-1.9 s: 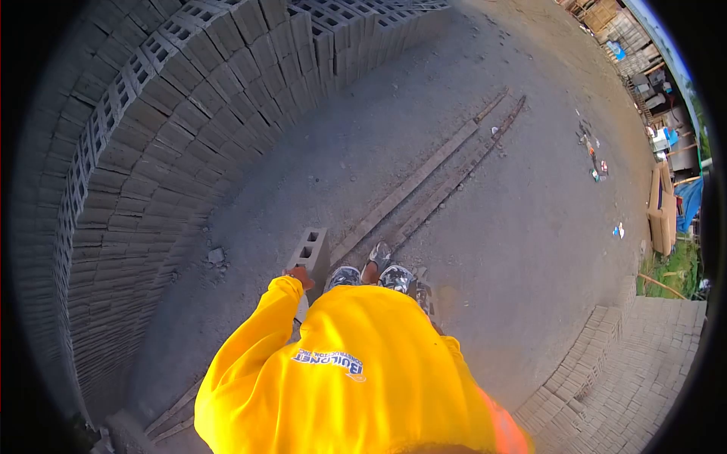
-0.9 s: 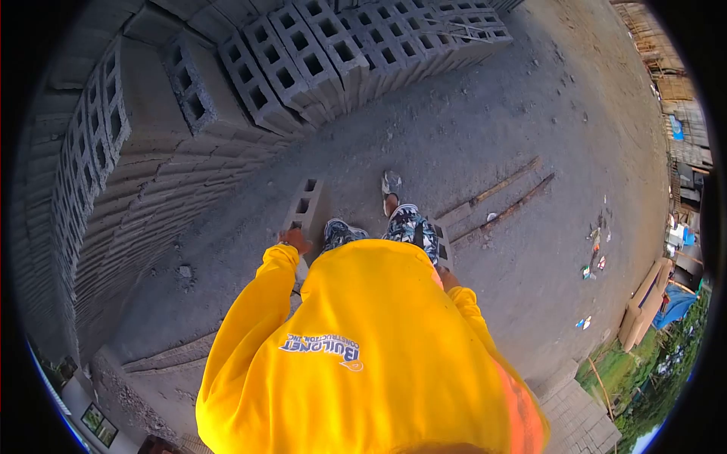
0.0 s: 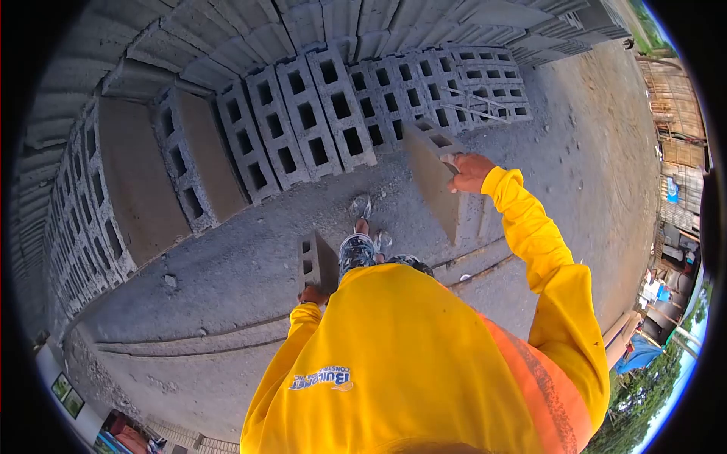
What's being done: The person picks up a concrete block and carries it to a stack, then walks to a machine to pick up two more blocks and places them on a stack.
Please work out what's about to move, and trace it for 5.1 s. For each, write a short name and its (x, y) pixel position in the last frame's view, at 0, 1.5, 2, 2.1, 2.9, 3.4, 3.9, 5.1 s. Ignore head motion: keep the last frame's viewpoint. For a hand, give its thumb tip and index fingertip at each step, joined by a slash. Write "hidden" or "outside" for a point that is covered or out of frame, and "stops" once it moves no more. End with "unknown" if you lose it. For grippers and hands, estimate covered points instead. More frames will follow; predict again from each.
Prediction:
gray hollow concrete block: (316, 261) (407, 239) (457, 244) (460, 243) (437, 107) stops
gray hollow concrete block: (436, 176) (377, 119) (377, 119) (377, 119) (377, 119) (377, 119) (379, 115) (372, 97)
left hand: (325, 293)/(314, 291) (425, 276)/(408, 272) (481, 271)/(468, 267) (484, 269)/(471, 265) (462, 145)/(448, 142) (398, 166)/(395, 181) (395, 157)/(397, 175) (405, 157)/(405, 164)
right hand: (453, 188)/(446, 158) (448, 193)/(445, 186) (455, 230)/(452, 221) (457, 226)/(454, 216) (435, 96)/(431, 85) (378, 103)/(371, 88) (375, 98)/(373, 90) (389, 61)/(386, 54)

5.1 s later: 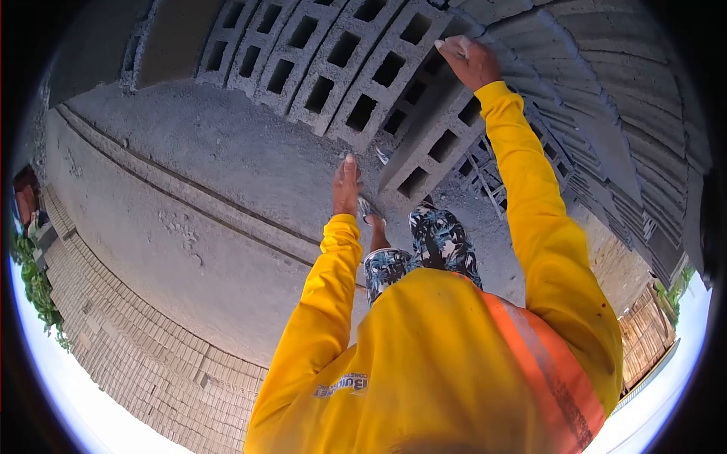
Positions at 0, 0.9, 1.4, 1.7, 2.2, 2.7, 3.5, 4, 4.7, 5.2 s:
gray hollow concrete block: (440, 146) (433, 134) (425, 96) (425, 99) (426, 98) (426, 98) (426, 98) (426, 98) hidden hidden
small ladder-shaped stick frame: (486, 182) (486, 182) (486, 182) (486, 182) (486, 182) (484, 170) (493, 212) hidden hidden hidden
left hand: (350, 159)/(355, 162) (400, 182)/(389, 195) (394, 142)/(393, 154) (398, 149)/(385, 162) (298, 292)/(300, 291) (323, 338)/(324, 337) (303, 320)/(310, 319) (186, 286)/(191, 281) (136, 241)/(142, 239) (88, 203)/(91, 203)
right hand: (439, 52)/(448, 43) (450, 115)/(458, 108) (439, 78)/(446, 70) (434, 81)/(446, 66) (489, 210)/(500, 204) (482, 193)/(489, 188) (507, 216)/(519, 210) unknown

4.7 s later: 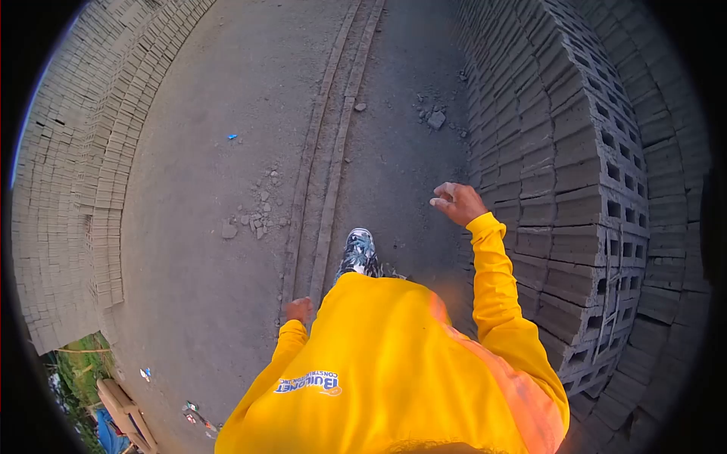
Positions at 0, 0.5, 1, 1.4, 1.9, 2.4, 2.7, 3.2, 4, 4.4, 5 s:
left hand: (309, 299)/(311, 300) (313, 102)/(313, 109) outside outside outside outside outside outside outside outside outside
right hand: (440, 197)/(444, 189) (452, 117)/(458, 125) (450, 32)/(452, 34) outside outside outside outside outside outside outside outside

